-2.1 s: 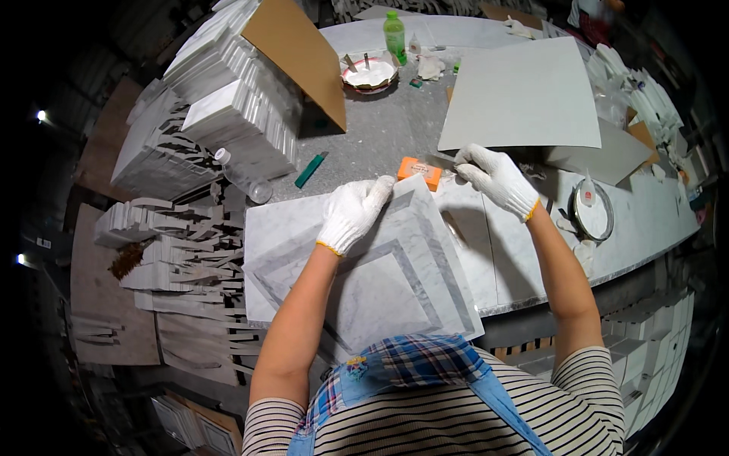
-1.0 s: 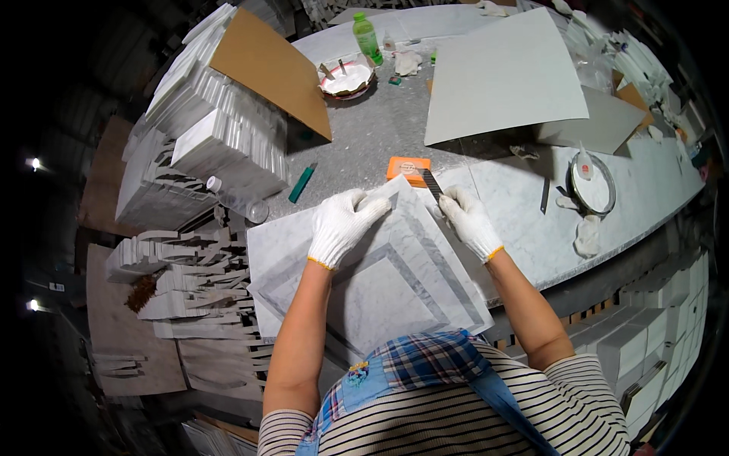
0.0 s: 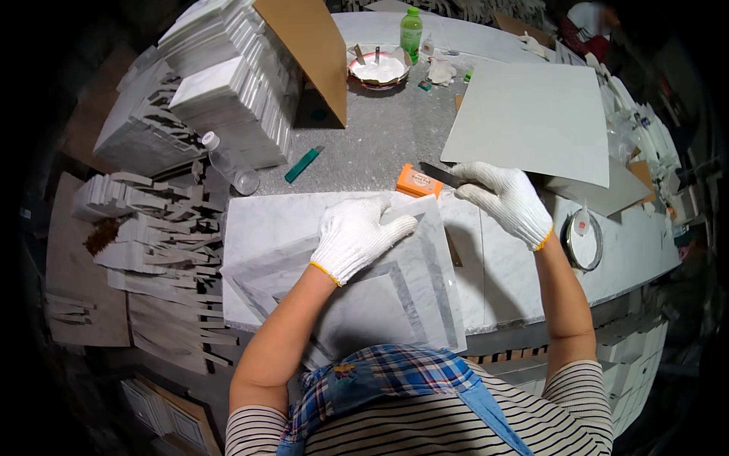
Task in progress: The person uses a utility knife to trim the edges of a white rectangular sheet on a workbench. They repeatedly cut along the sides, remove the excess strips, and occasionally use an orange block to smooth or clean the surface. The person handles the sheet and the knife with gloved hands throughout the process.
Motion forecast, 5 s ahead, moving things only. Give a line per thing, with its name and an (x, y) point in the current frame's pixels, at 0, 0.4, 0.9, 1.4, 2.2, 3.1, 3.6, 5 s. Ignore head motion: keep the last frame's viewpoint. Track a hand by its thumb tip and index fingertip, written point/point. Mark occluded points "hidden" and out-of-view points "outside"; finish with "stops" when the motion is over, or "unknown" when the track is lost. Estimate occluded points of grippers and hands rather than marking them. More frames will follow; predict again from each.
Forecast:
white marble tile with grey inlaid borders: (353, 313) (349, 303) (350, 300) (351, 301) (351, 301) (350, 305) (351, 305) (374, 316)
thin metal utility knife blade: (441, 174) (435, 201) (437, 202) (434, 203) (433, 201) (416, 205) (420, 205) (432, 206)
left hand: (412, 226)/(383, 216) (420, 215)/(403, 215) (413, 202)/(402, 212) (412, 203)/(401, 204) (411, 206)/(400, 200) (402, 245)/(370, 233) (403, 244)/(368, 237) (389, 240)/(360, 228)
right hand: (462, 190)/(457, 174) (475, 203)/(464, 191) (478, 201)/(466, 192) (472, 200)/(459, 192) (461, 196)/(453, 188) (430, 195)/(415, 194) (436, 196)/(421, 196) (444, 229)/(445, 219)

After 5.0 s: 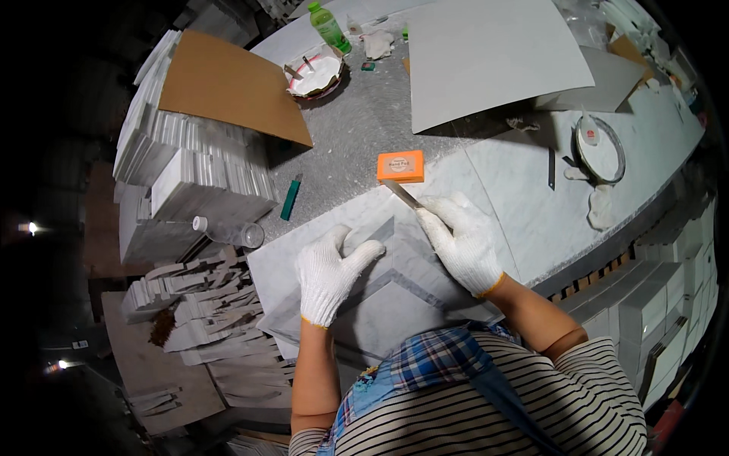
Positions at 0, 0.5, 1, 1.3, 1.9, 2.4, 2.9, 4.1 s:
right hand: (426, 214)/(424, 203) (422, 218)/(421, 205) (417, 218)/(415, 206) (416, 214)/(414, 202) (417, 218)/(407, 202) (415, 213)/(419, 201) (417, 222)/(407, 203) (412, 209)/(406, 205)

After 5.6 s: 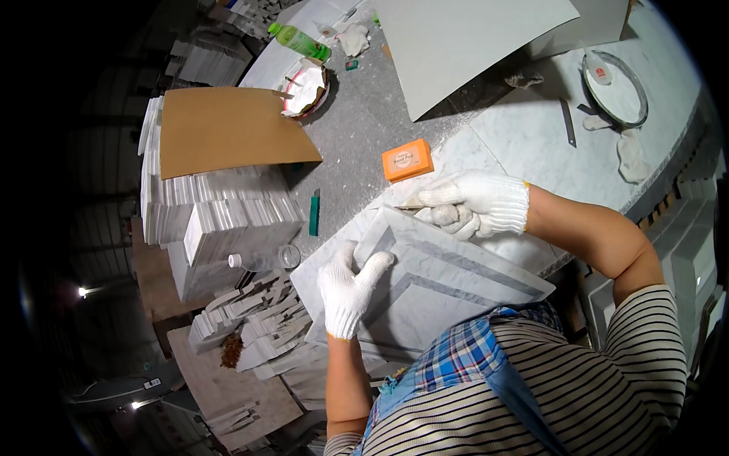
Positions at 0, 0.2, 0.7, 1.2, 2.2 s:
thin metal utility knife blade: (410, 207) (411, 206) (407, 213) (400, 197) (415, 154)
right hand: (419, 198)/(401, 210) (423, 194)/(405, 209) (422, 204)/(415, 214) (423, 191)/(415, 201) (427, 171)/(422, 184)

